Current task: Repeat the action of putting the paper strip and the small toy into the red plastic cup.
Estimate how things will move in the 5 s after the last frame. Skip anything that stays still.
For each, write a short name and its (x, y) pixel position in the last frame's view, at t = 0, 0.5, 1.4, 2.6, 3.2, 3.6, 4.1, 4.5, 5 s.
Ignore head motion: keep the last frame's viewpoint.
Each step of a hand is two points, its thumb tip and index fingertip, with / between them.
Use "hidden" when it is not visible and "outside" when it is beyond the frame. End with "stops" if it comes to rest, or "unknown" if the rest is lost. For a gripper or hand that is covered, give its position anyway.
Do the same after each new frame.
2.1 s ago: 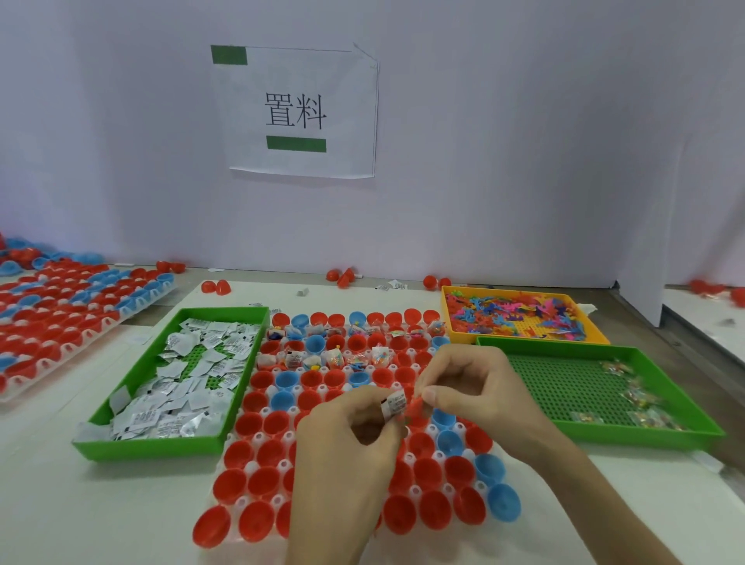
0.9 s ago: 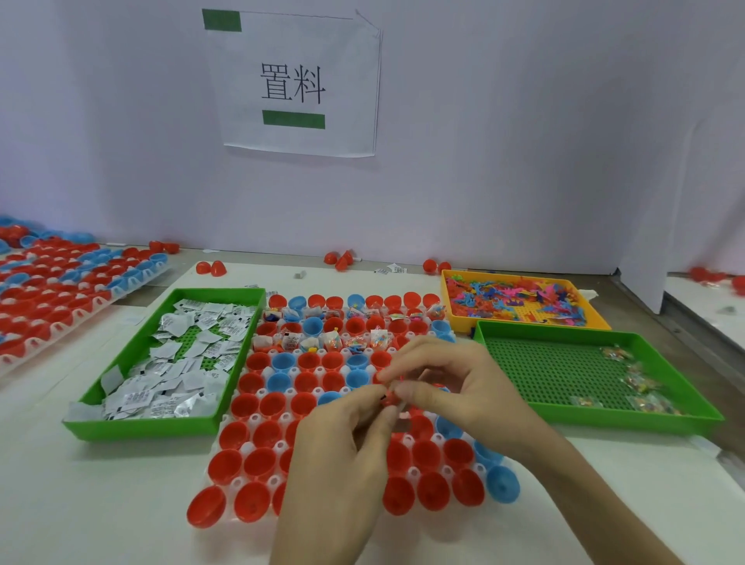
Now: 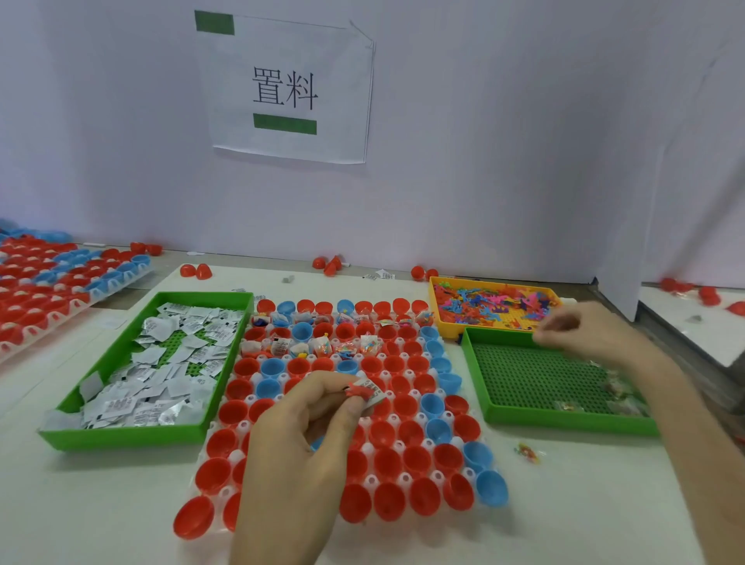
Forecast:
white paper slip: (369, 390) (391, 395) (390, 400) (382, 393) (391, 335) (384, 339) hidden hidden hidden
small red plastic toy: (359, 393) (379, 394) (380, 397) (376, 394) hidden hidden hidden hidden hidden
white paper slip: hidden hidden hidden hidden hidden hidden hidden (173, 371) (152, 360)
left hand: (362, 410)/(372, 393) (388, 406)/(382, 384) (381, 407)/(375, 393) (376, 405)/(373, 395) (313, 391)/(324, 384) (296, 388)/(306, 381) (232, 373)/(250, 359) (193, 381)/(196, 377) (183, 359)/(186, 351)
right hand: (532, 344)/(537, 344) (494, 369)/(494, 354) (387, 384)/(383, 376) (374, 402)/(369, 382) (401, 336)/(395, 332) (386, 342)/(381, 344) (404, 337)/(399, 327) (496, 319)/(499, 319) (497, 310)/(493, 308)

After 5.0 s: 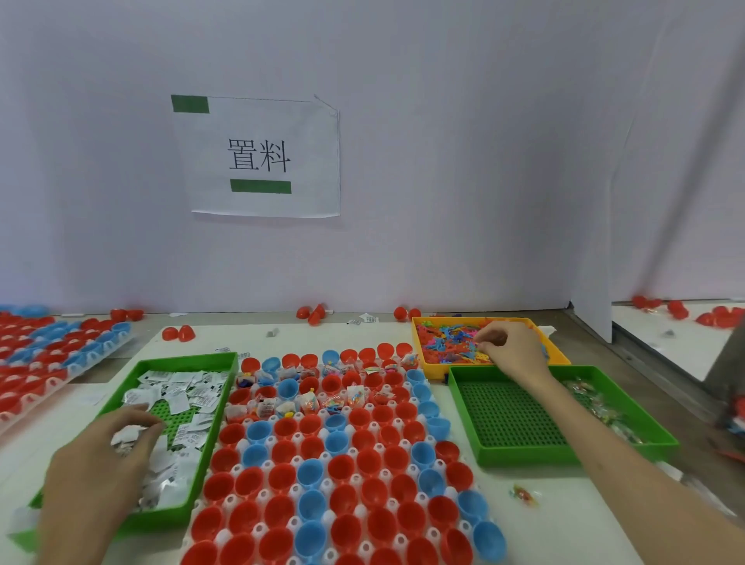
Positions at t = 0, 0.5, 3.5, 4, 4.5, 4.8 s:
white paper slip: (132, 435) (129, 414) (390, 437) (392, 437) (394, 437) (404, 445)
small green plastic toy: hidden (461, 365) (387, 446) (389, 447) (392, 448) (396, 454)
small clear toy packet: hidden hidden hidden hidden (487, 388) (413, 427)
left hand: (164, 428)/(167, 420) (123, 415)/(127, 410) (388, 462)/(395, 443) unknown
right hand: (478, 344)/(473, 343) (461, 353)/(456, 343) (416, 402)/(413, 396) (560, 422)/(551, 397) (480, 384)/(474, 370) (408, 412)/(408, 404)

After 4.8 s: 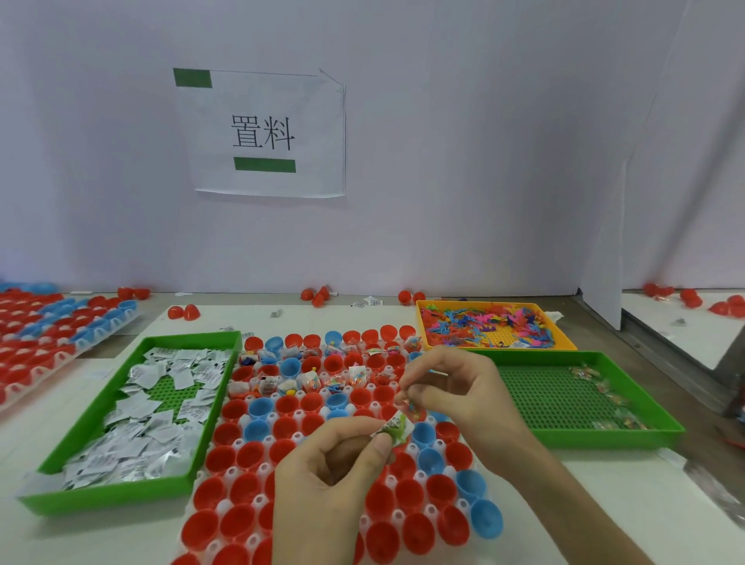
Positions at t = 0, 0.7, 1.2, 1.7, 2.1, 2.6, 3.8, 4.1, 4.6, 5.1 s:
white paper slip: (400, 424) (386, 421) (384, 417) (416, 388) (406, 361) (401, 367) (396, 373) stops
small green plastic toy: (392, 432) (388, 428) (387, 419) (416, 389) hidden hidden hidden hidden hidden hidden
small clear toy packet: (411, 407) (391, 421) (388, 415) (413, 391) hidden hidden hidden hidden hidden hidden
white paper slip: hidden hidden hidden hidden hidden hidden hidden hidden (168, 422) (151, 412)
left hand: (390, 450)/(391, 436) (388, 445)/(385, 426) (386, 442)/(384, 439) (374, 435)/(381, 422) (338, 425)/(342, 415) (297, 423)/(300, 418) (292, 426)/(291, 416) (273, 426)/(273, 415) (197, 428)/(197, 421) (176, 401)/(171, 399)
right hand: (406, 392)/(406, 384) (386, 412)/(381, 393) (375, 427)/(372, 402) (419, 389)/(419, 375) (401, 365)/(396, 358) (397, 369)/(391, 369) (388, 373)/(389, 365) (410, 335)/(409, 334) (479, 339)/(481, 339) (488, 310)/(489, 310)

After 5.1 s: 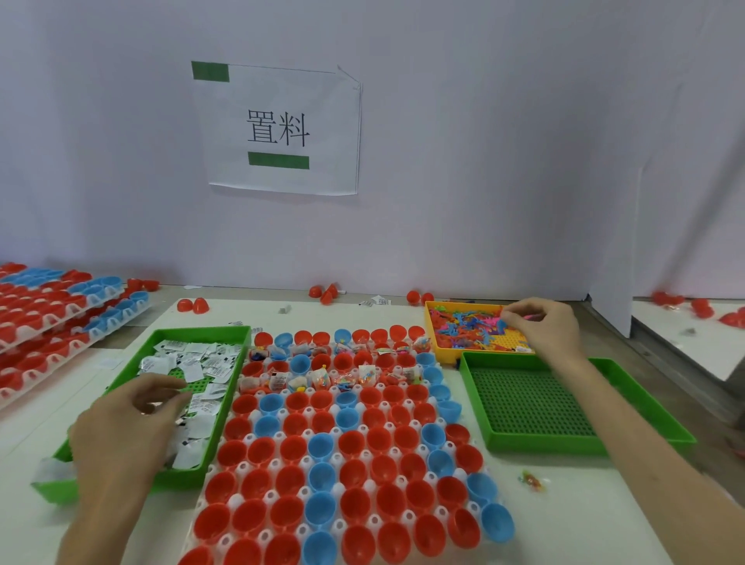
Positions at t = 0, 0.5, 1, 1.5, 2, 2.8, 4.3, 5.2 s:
white paper slip: (166, 402) (175, 386) (177, 370) (204, 373) (416, 434) (394, 419) (426, 435) (400, 429)
small blue plastic toy: (502, 325) (436, 376) (436, 389) (439, 384) (430, 424) (387, 424) (420, 438) (403, 431)
small clear toy packet: hidden hidden hidden hidden hidden hidden (410, 398) (413, 440)
left hand: (191, 392)/(187, 389) (183, 378)/(175, 368) (177, 359)/(166, 358) (209, 365)/(203, 345) (402, 424)/(411, 417) (383, 429)/(378, 418) (415, 444)/(412, 428) (403, 441)/(386, 420)
right hand: (502, 313)/(504, 313) (437, 363)/(438, 366) (436, 368)/(434, 371) (443, 367)/(438, 367) (417, 403)/(421, 399) (429, 397)/(435, 403) (418, 400)/(412, 393) (405, 411)/(392, 411)

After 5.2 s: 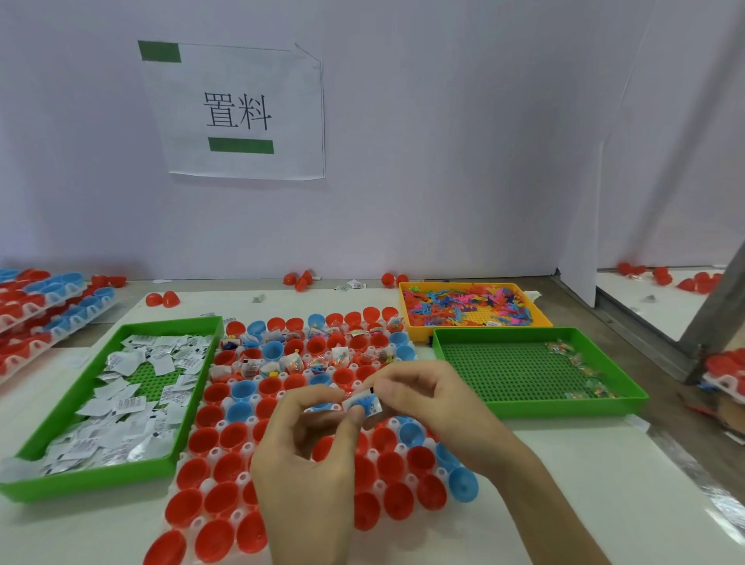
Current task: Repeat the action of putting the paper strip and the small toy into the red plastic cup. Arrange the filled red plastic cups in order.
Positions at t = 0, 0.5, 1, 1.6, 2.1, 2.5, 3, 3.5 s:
white paper slip: (362, 403) (376, 396) (401, 335) (393, 351) hidden hidden hidden hidden
small blue plastic toy: (365, 405) (376, 394) hidden hidden hidden hidden hidden hidden
left hand: (367, 415)/(348, 395) (360, 407)/(349, 393) (301, 394)/(300, 391) (300, 399)/(302, 399) (298, 399)/(297, 398) (282, 401)/(279, 399) (158, 414)/(144, 376) (155, 417)/(155, 418)
right hand: (367, 385)/(354, 387) (380, 385)/(373, 378) (401, 334)/(395, 332) (399, 350)/(393, 351) (397, 350)/(393, 346) (407, 352)/(400, 343) (450, 307)/(464, 293) (438, 309)/(435, 312)

